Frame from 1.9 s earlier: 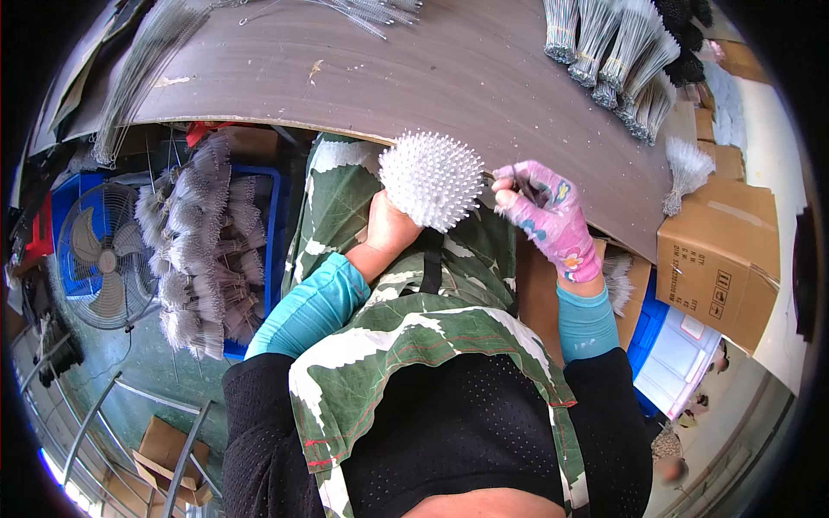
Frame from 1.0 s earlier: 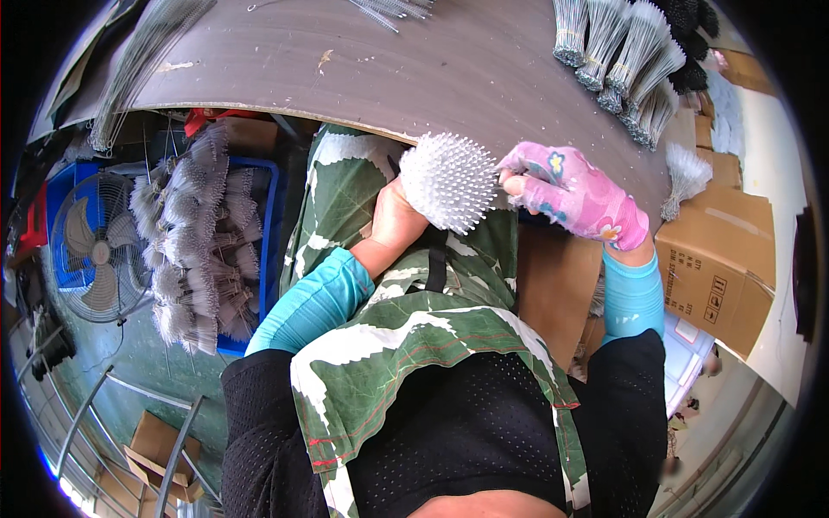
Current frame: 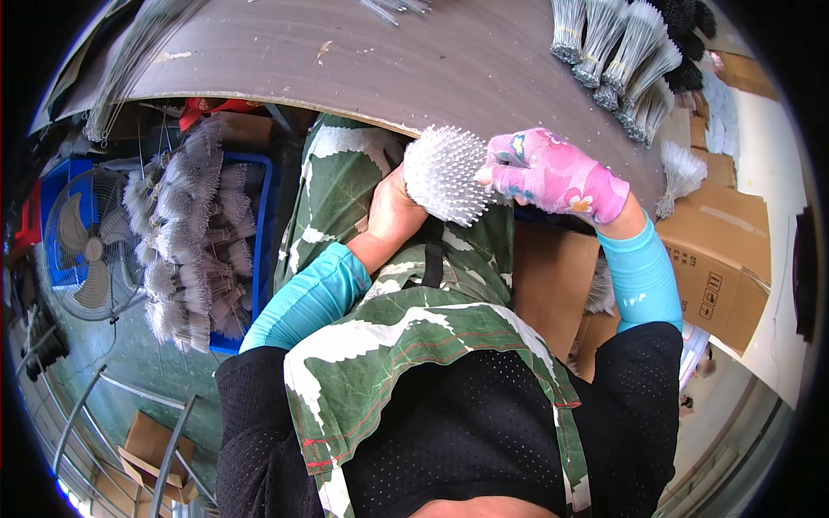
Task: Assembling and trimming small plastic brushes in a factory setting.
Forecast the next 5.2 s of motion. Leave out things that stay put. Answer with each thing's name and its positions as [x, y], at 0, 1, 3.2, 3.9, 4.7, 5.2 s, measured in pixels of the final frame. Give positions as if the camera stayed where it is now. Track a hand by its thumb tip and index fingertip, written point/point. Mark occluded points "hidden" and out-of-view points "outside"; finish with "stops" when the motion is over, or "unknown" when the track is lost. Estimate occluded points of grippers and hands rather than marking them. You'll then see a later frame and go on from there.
bundle of white-bristled wire brushes: [448, 175] [448, 172] [469, 174] [463, 173] [461, 177] [480, 178]
blue-handled snips: [500, 163] [489, 175] [626, 198] [571, 187] [570, 218] [462, 253]
single thin wire brush: hidden hidden [595, 173] [571, 158] [579, 207] [431, 229]
left hand: [438, 190]/[440, 166] [443, 192]/[432, 168] [461, 227]/[444, 194] [452, 220]/[429, 166] [437, 226]/[429, 163] [433, 223]/[440, 209]
right hand: [483, 178]/[497, 182] [472, 188]/[468, 169] [660, 166]/[652, 155] [550, 163]/[539, 144] [576, 203]/[565, 194] [448, 270]/[448, 244]

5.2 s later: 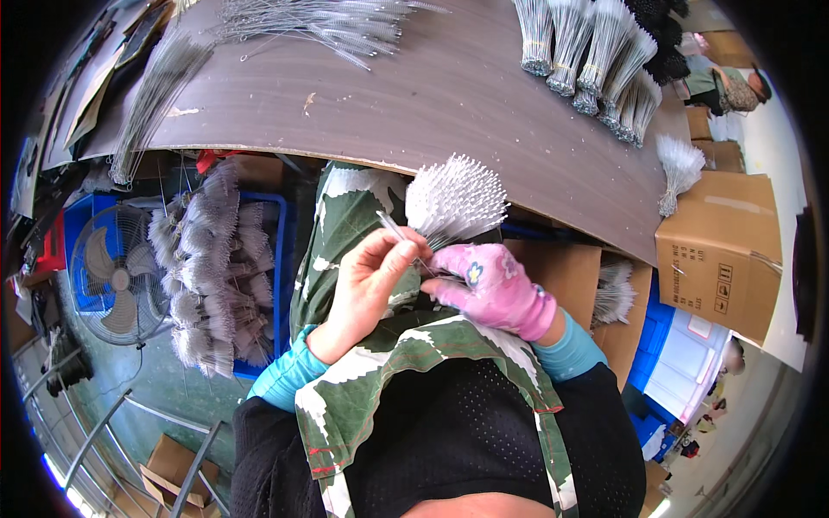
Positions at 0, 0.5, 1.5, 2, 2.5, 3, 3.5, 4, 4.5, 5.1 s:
bundle of white-bristled wire brushes: [453, 203] [456, 202] [437, 204] [457, 207] [448, 210] [454, 205] stops
blue-handled snips: [447, 275] [502, 157] [472, 164] [490, 174] [700, 102] [577, 168] [564, 177] [563, 176] [544, 212] [531, 222]
single thin wire brush: [414, 255] [372, 182] hidden hidden hidden hidden hidden hidden hidden hidden
single thin wire brush: hidden hidden hidden hidden hidden [507, 77] [488, 94] [492, 96] [456, 184] [412, 202]
left hand: [413, 249]/[421, 236] [420, 219]/[386, 179] [426, 210]/[406, 190] [445, 218]/[430, 183] [424, 209]/[412, 184] [212, 133]/[217, 117] [158, 95]/[170, 66] [182, 83]/[174, 64] [372, 159]/[386, 122] [190, 98]/[190, 88]
right hand: [435, 291]/[433, 268] [482, 173]/[479, 163] [465, 174]/[464, 165] [475, 187]/[478, 171] [717, 36]/[704, 39] [582, 128]/[573, 124] [557, 143]/[549, 140] [564, 145]/[560, 141] [528, 204]/[540, 189] [499, 218]/[513, 208]

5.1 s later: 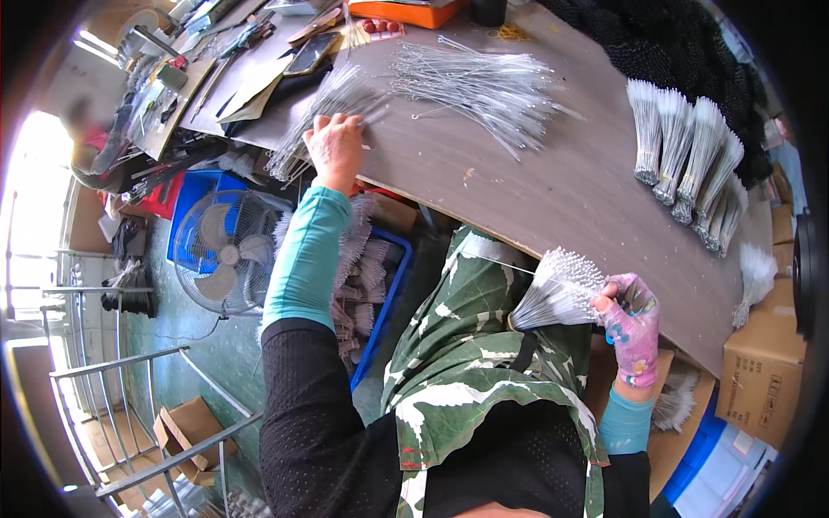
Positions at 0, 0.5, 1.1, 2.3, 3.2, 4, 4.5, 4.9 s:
bundle of white-bristled wire brushes: [560, 290] [560, 290] [560, 290] [560, 290] [560, 290] [561, 280] [537, 283] [536, 286]
blue-handled snips: [619, 308] [602, 307] [600, 333] [576, 330] [622, 287] [606, 287] [590, 301] [607, 296]
single thin wire brush: [534, 273] [535, 297] [575, 304] [561, 320] [337, 95] hidden hidden hidden
left hand: [358, 128]/[359, 120] [520, 241]/[525, 232] [560, 304]/[571, 304] [556, 314]/[568, 322] [345, 86]/[340, 65] [552, 332]/[525, 265] [533, 301]/[539, 288] [529, 302]/[539, 287]
right hand: [596, 301]/[608, 294] [573, 316]/[581, 303] [602, 313]/[589, 300] [577, 330]/[561, 345] [619, 276]/[610, 277] [598, 282]/[594, 280] [579, 303]/[581, 290] [601, 295]/[589, 292]

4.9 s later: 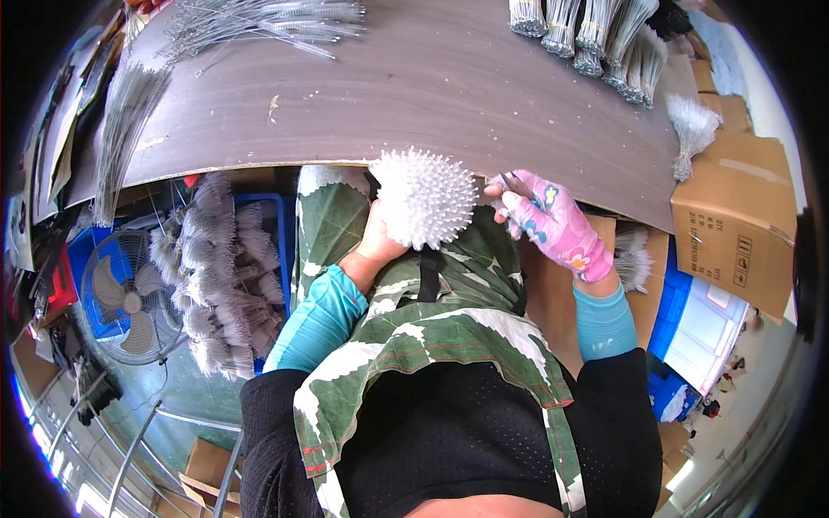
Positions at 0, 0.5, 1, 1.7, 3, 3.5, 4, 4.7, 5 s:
blue-handled snips: [518, 189] [491, 194] [486, 192] [480, 183] [480, 197] [489, 206] [487, 203] [484, 204] [479, 201]
left hand: [426, 212]/[432, 191] [410, 193]/[433, 173] [419, 203]/[438, 179] [426, 217]/[436, 180] [409, 226]/[428, 194] [418, 245]/[426, 185] [412, 234]/[424, 192] [411, 230]/[422, 193] [412, 226]/[425, 196]
right hand: [509, 192]/[492, 189] [494, 181]/[492, 201] [483, 187]/[488, 200] [476, 181]/[501, 190] [475, 234]/[488, 192] [492, 199]/[494, 216] [477, 187]/[489, 219] [469, 187]/[485, 218] [476, 184]/[475, 206]

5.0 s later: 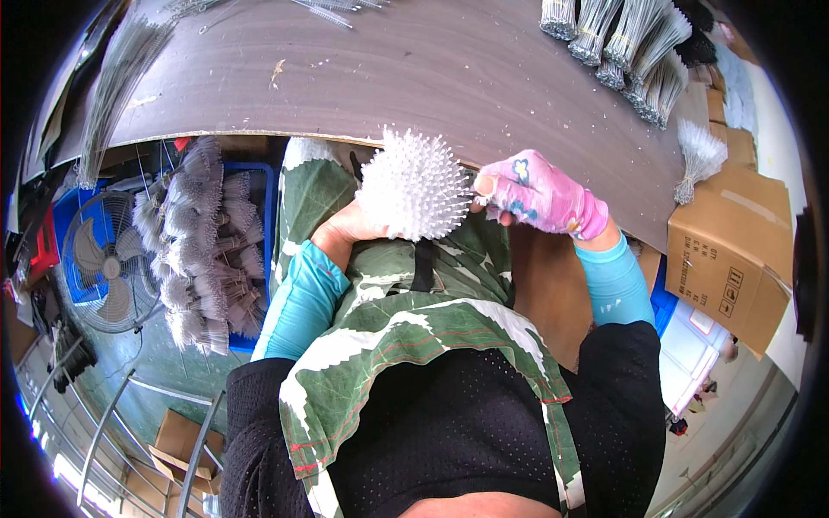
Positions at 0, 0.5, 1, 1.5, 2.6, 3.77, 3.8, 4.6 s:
bundle of white-bristled wire brushes: [414, 185] [415, 183] [415, 180] [403, 170] stops
left hand: [406, 213]/[421, 183] [405, 220]/[423, 181] [410, 240]/[427, 194] [412, 245]/[422, 209] [406, 248]/[430, 198] stops
right hand: [482, 179]/[476, 201] [495, 187]/[500, 189] [493, 183]/[486, 192] [475, 180]/[477, 198] [472, 183]/[482, 196] stops

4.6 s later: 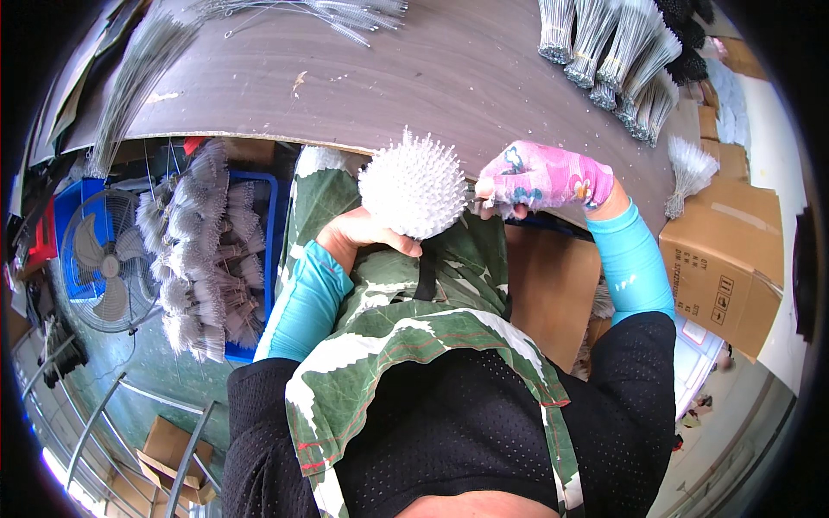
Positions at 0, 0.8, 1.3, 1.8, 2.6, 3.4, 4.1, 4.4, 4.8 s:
bundle of white-bristled wire brushes: [412, 186] [418, 186] [426, 186] [438, 189] [442, 184] [451, 175] [423, 193] stops
blue-handled snips: [482, 201] [485, 207] [493, 190] [499, 183] [501, 182] [617, 180] [526, 145] [457, 96] [482, 104]
single thin wire brush: hidden hidden hidden hidden hidden [551, 167] [459, 152] [305, 96] [142, 88]
left hand: [414, 257]/[436, 214] [417, 258]/[437, 211] [425, 255]/[440, 204] [436, 252]/[447, 195] [446, 241]/[444, 202] [449, 241]/[449, 200] [342, 189]/[358, 164] [292, 121]/[303, 111] [146, 82]/[142, 66]
right hand: [480, 194]/[489, 213] [470, 186]/[480, 220] [497, 179]/[499, 202] [484, 206]/[481, 194] [484, 194]/[483, 179] [634, 134]/[632, 127] [527, 88]/[521, 81] [446, 52]/[432, 44] [465, 98]/[456, 89]

